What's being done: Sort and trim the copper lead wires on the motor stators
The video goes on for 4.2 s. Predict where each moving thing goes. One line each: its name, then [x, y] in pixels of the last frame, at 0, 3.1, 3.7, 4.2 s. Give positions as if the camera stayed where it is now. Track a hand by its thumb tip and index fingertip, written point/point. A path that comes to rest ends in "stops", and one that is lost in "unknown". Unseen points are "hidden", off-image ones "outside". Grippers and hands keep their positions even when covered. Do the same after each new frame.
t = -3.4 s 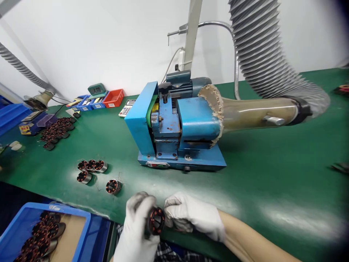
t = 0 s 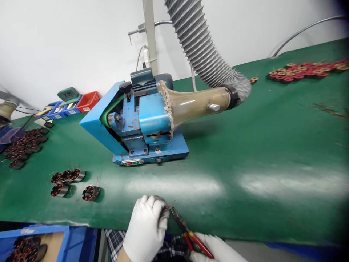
copper-wound motor stator: [162, 209] [164, 217] [144, 199] [149, 213]
red-handled cutting pliers: hidden hidden [175, 211] [296, 136]
left hand: [159, 217]/[166, 212] [158, 213]/[166, 214] [145, 202]/[147, 198] [145, 219]/[156, 204]

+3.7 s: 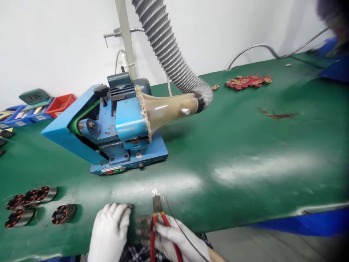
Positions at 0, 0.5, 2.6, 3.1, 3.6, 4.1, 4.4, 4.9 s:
copper-wound motor stator: [127, 211] [132, 226] [181, 158] [177, 144] hidden hidden hidden hidden
copper-wound motor stator: [64, 214] [64, 214] [64, 214] [64, 214] [67, 220] [107, 212] [109, 216] [112, 216]
red-handled cutting pliers: [159, 217] [247, 135] [212, 147] stops
left hand: [127, 213]/[130, 209] [129, 233]/[139, 214] [118, 214]/[116, 209] unknown
right hand: [156, 225]/[147, 219] [236, 131]/[234, 137] [176, 162]/[177, 162] [177, 140]/[177, 135] unknown

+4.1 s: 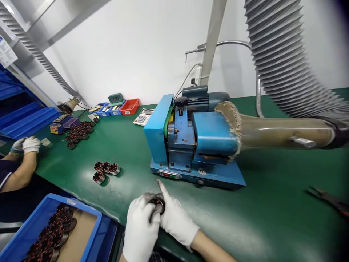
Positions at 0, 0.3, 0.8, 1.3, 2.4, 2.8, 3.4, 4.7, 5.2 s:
copper-wound motor stator: [157, 205] [158, 209] [159, 211] [157, 212] [157, 213] [156, 213] [161, 212] [165, 214] [159, 218]
left hand: [152, 207]/[157, 204] [136, 193]/[139, 187] [165, 221]/[158, 196] [163, 220]/[152, 192] [161, 223]/[153, 196] [160, 221]/[152, 196] [174, 228]/[157, 185] [161, 217]/[168, 213] [167, 224]/[161, 202]
right hand: [155, 212]/[157, 178] [157, 225]/[158, 180] [174, 176]/[172, 173] [154, 194]/[152, 197] [180, 203]/[178, 209] [177, 201]/[167, 198] [170, 215]/[156, 195] [172, 215]/[167, 217] [177, 214]/[167, 213]

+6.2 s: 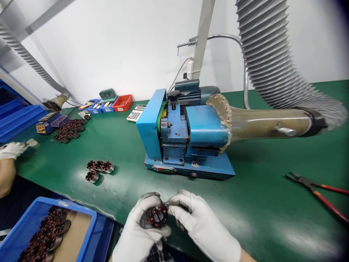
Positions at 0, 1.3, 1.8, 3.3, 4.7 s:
copper-wound motor stator: [158, 215] [146, 206] [160, 210] [160, 211] [160, 215]
left hand: [161, 222]/[159, 204] [154, 214]/[150, 195] [157, 224]/[150, 191] [169, 223]/[159, 203] [167, 226]/[162, 195]
right hand: [170, 204]/[167, 210] [190, 187]/[183, 188] [158, 221]/[153, 203] [171, 204]/[170, 211] [178, 204]/[172, 195]

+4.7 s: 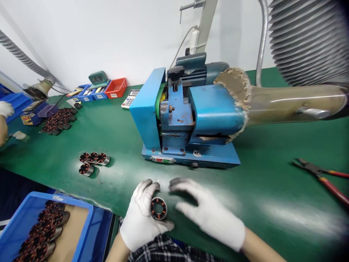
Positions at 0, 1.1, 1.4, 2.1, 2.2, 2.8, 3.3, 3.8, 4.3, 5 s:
copper-wound motor stator: [158, 208] [161, 219] [159, 203] [157, 210] [159, 205] [154, 201] [154, 202] [154, 205] [154, 206] [154, 202]
left hand: [166, 219]/[161, 188] [160, 220]/[160, 199] [155, 217]/[157, 211] [159, 217]/[160, 199] [157, 216]/[159, 204] [158, 207]/[156, 190] [160, 210]/[152, 190] [157, 213]/[156, 196] [156, 213]/[156, 194] [154, 223]/[158, 208]
right hand: [177, 197]/[171, 188] [175, 203]/[181, 219] [175, 199]/[179, 214] [173, 199]/[177, 212] [174, 199]/[174, 210] [178, 206]/[174, 209] [156, 196]/[158, 194] [166, 202]/[164, 205] [172, 190]/[171, 187] [165, 200]/[172, 215]

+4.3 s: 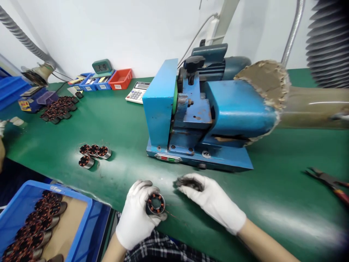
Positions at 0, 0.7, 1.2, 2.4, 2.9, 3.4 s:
left hand: [158, 211]/[159, 192] [159, 224]/[164, 209] [157, 221]/[159, 214] [153, 208]/[156, 196] [155, 209]/[152, 193] [177, 232]/[156, 180]
right hand: [177, 190]/[176, 186] [172, 201]/[179, 217] [176, 207]/[186, 219] [165, 203]/[169, 211] [185, 193]/[186, 201] [164, 208]/[152, 189]

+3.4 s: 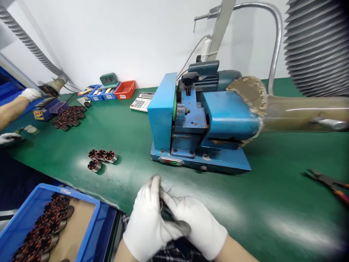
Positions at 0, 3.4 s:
copper-wound motor stator: [165, 209] [166, 202]
left hand: [182, 230]/[161, 180] [164, 228]/[157, 195]

